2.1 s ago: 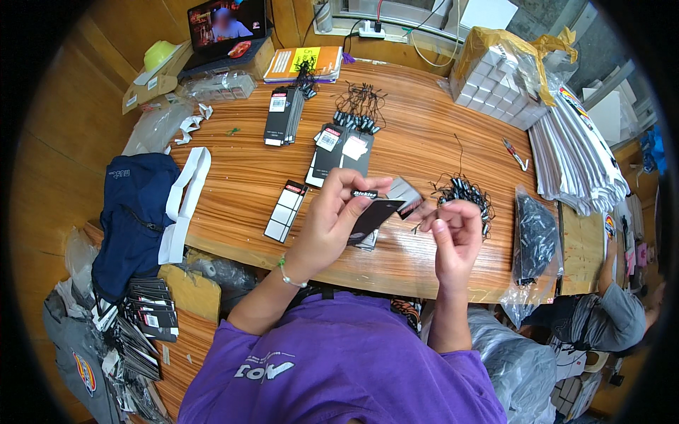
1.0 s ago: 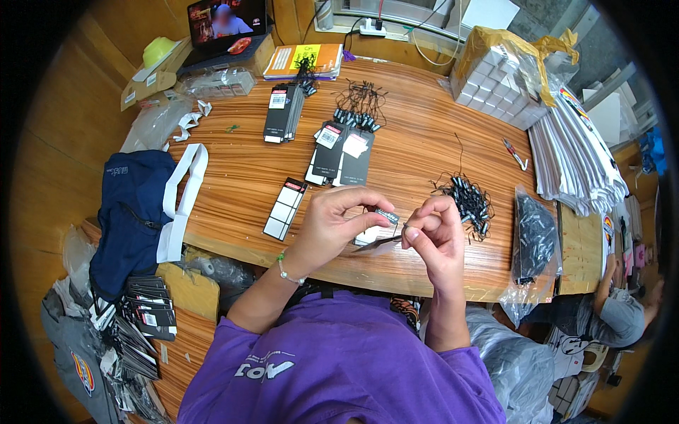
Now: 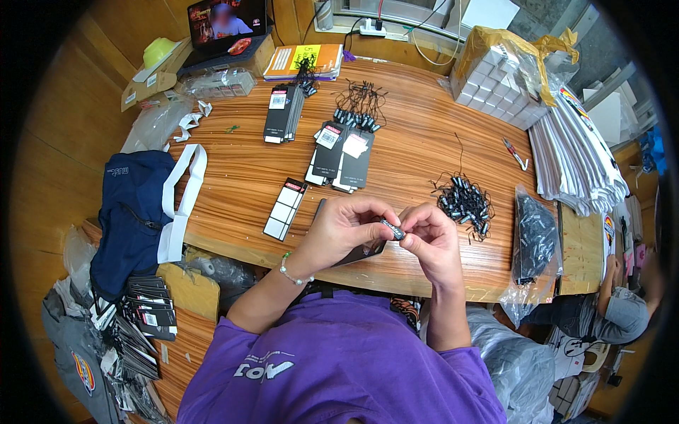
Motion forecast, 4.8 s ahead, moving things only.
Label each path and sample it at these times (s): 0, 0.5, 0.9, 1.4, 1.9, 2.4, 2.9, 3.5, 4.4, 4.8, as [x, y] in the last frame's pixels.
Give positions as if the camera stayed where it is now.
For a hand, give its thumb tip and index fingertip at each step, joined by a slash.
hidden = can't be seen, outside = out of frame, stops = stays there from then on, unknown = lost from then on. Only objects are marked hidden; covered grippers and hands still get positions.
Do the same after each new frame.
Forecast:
black hang tag bundle with cord: [363, 251] [371, 259] [384, 256] [383, 232] [350, 158] stops
black logo hang tag: [320, 210] [320, 210] [320, 210] [320, 210] [320, 210] [320, 210] [320, 210] [320, 210] [323, 237] [369, 246]
left hand: [391, 231]/[395, 224] [393, 235]/[394, 226] [392, 217]/[377, 177] [385, 217]/[387, 186] [350, 145]/[354, 128] [343, 155]/[337, 127] [300, 202]/[286, 170] [318, 216]/[318, 194] [317, 220]/[323, 204] [345, 237]/[345, 221]
right hand: [400, 238]/[405, 227] [399, 237]/[401, 231] [424, 199]/[409, 217] [431, 166]/[415, 170] [417, 49]/[410, 52] [374, 74]/[375, 79] [490, 182]/[466, 206] [376, 216]/[375, 225] [371, 236]/[377, 228] [395, 230]/[400, 219]

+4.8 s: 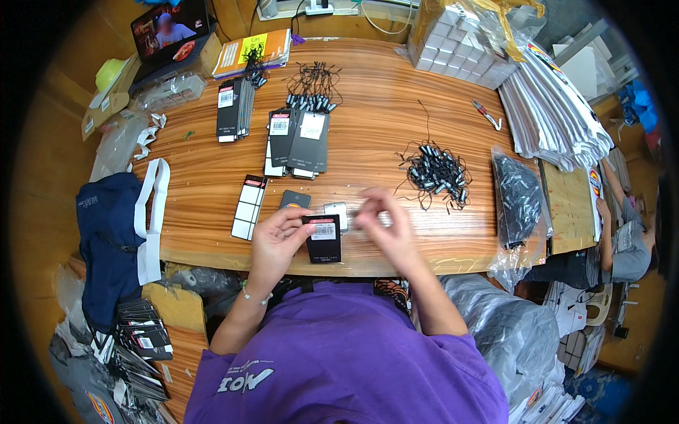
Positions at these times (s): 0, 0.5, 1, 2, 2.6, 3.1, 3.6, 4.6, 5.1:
black logo hang tag: [324, 240] [328, 240] [390, 239] [349, 204] [348, 202] [352, 195] [353, 193] [390, 237] [389, 228]
small barcode tag: [323, 228] [323, 227] [394, 237] [350, 198] [349, 201] hidden hidden hidden hidden
black cord with plastic seal: hidden [450, 189] [399, 200] [383, 203] [368, 215] [364, 212] [360, 201] [396, 207] [392, 193]
left hand: [311, 228]/[309, 211] [313, 225]/[314, 211] [384, 231]/[392, 225] [344, 199]/[348, 184] [344, 201]/[347, 184] [345, 202]/[349, 188] [348, 204]/[352, 189] [278, 192]/[272, 158] [250, 197]/[247, 173]
right hand: [364, 211]/[367, 199] [448, 187]/[447, 183] [402, 205]/[407, 197] [390, 200]/[388, 188] [366, 204]/[376, 195] [364, 198]/[374, 188] [363, 197]/[369, 192] [419, 185]/[418, 181] [408, 196]/[407, 186]

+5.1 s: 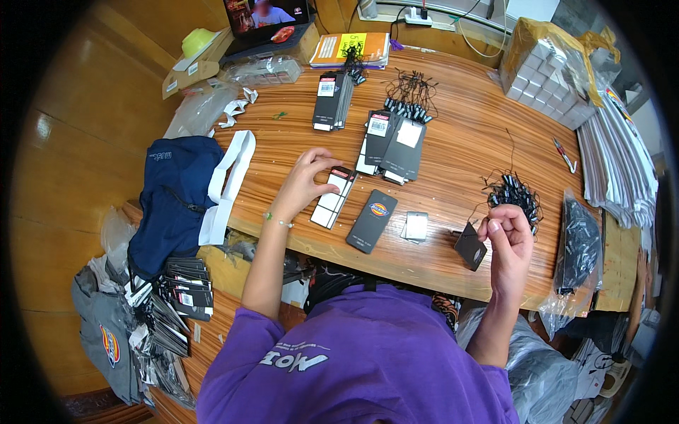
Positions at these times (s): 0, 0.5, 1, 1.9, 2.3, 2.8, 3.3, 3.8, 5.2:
black logo hang tag: [470, 246] [439, 242] [442, 239] [441, 239] [442, 237] [438, 246] [442, 242] [436, 244] [444, 246]
white grid tag with red header: [333, 197] [423, 223] [434, 226] [440, 216] [451, 205] [424, 171] [421, 175] [418, 174] [413, 188]
left hand: [337, 187]/[338, 164] [416, 211]/[417, 200] [436, 222]/[441, 205] [437, 223]/[445, 210] [435, 219]/[450, 210] [437, 220]/[448, 217] [434, 221]/[444, 219] [430, 220]/[443, 218] [429, 231]/[438, 230]
right hand: [491, 220]/[492, 211] [443, 216]/[447, 209] [452, 218]/[457, 215] [452, 214]/[459, 205] [464, 214]/[467, 202] [458, 209]/[455, 207] [453, 209]/[449, 214] [449, 214]/[450, 218] [450, 217]/[450, 225]

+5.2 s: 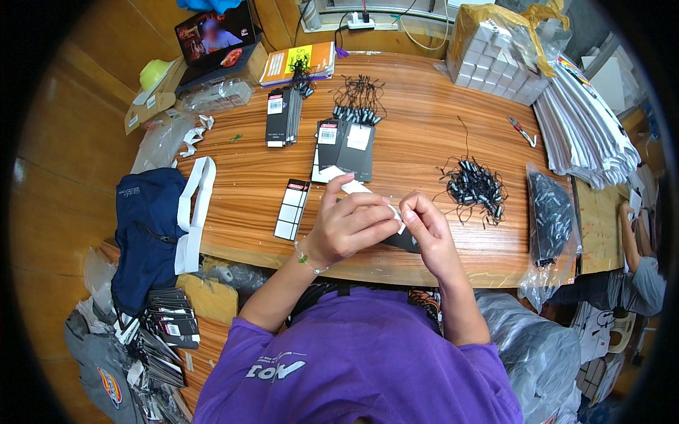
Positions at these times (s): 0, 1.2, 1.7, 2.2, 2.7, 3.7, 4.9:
black logo hang tag: [403, 241] [389, 217] [372, 254] [364, 239] [374, 228] [392, 209] [378, 220]
small barcode tag: hidden hidden hidden hidden hidden [388, 196] [378, 216]
black cord with plastic seal: hidden [419, 201] [403, 204] [418, 193] [370, 201] [379, 191] [386, 199]
white grid tag with red header: [358, 190] [367, 189] [377, 225] [371, 209] [389, 224] hidden hidden
left hand: [385, 228]/[394, 226] [371, 208]/[374, 205] [374, 222]/[369, 219] [387, 228]/[392, 190] [385, 209]/[361, 193] [380, 200]/[367, 190] [379, 199]/[379, 181]
right hand: [405, 211]/[407, 219] [464, 196]/[467, 186] [447, 183]/[448, 173] [458, 181]/[463, 173] [379, 228]/[385, 216] [417, 201]/[412, 186] [401, 206]/[404, 193]

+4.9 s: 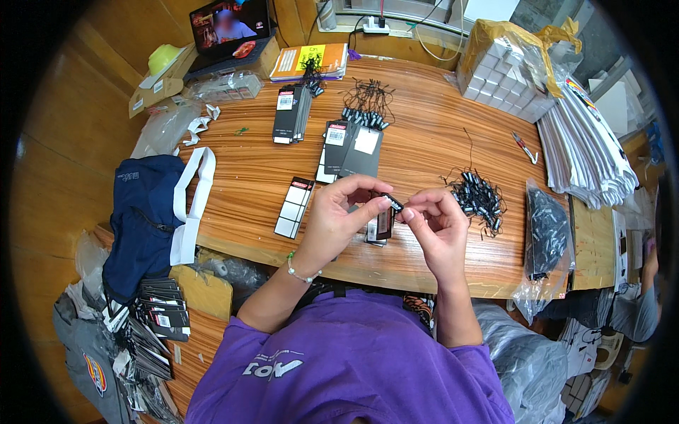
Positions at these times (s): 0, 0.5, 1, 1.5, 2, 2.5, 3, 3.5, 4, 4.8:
black logo hang tag: [384, 224] [382, 235] [375, 238] [389, 254] [404, 234] [376, 227] [343, 187] [331, 148] stops
small barcode tag: [384, 220] [385, 231] [387, 238] [388, 245] [400, 222] [383, 211] [352, 162] [332, 132] stops
black cord with plastic seal: [394, 204] [395, 208] [392, 218] [394, 195] [428, 172] [419, 168] [386, 119] [362, 103] [357, 108] hidden
left hand: [387, 203]/[388, 186] [385, 208]/[387, 198] [387, 216]/[389, 209] [387, 192]/[383, 170] [407, 227]/[397, 192] [391, 213]/[397, 192] [357, 163]/[360, 147] [331, 132]/[333, 120] [334, 145]/[322, 119] [337, 229]/[339, 195]
right hand: [407, 212]/[411, 200] [405, 215]/[411, 208] [399, 220]/[409, 213] [400, 199]/[388, 212] [429, 182]/[411, 199] [446, 123]/[435, 133] [415, 70]/[410, 77] [377, 56]/[370, 62] [366, 68]/[363, 75] [381, 233]/[389, 215]

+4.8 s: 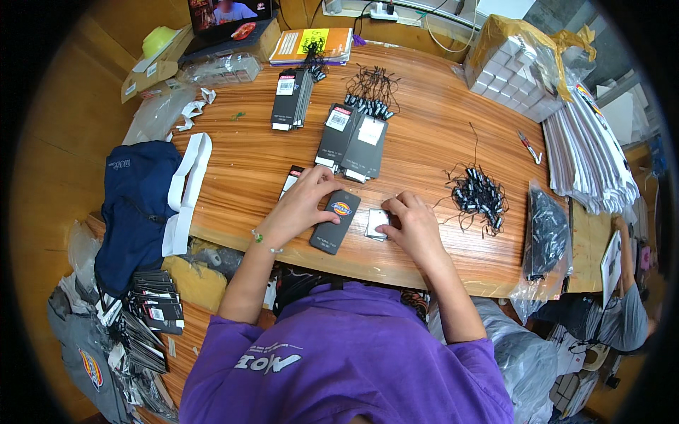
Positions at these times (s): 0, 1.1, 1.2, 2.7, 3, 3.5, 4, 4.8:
black logo hang tag: [334, 222] [367, 242] [368, 243] [414, 247] [407, 252] [399, 210] [395, 215] [404, 200]
small barcode tag: [378, 223] [374, 232] [374, 234] [414, 249] [406, 255] [403, 208] [401, 209] hidden
black cord with plastic seal: hidden [487, 211] [487, 211] [429, 225] [437, 227] [426, 213] [406, 237] [400, 234]
left hand: [336, 222]/[341, 186] [364, 226]/[369, 215] [365, 228]/[370, 217] [415, 242]/[420, 234] [410, 247]/[414, 241] [396, 207]/[396, 191] [395, 206]/[395, 195] [399, 215]/[393, 209]
right hand: [383, 227]/[391, 209] [487, 212]/[490, 210] [487, 212]/[490, 209] [444, 216]/[439, 206] [491, 189]/[489, 178] [429, 213]/[429, 210] [416, 210]/[421, 212] [407, 205]/[419, 203]

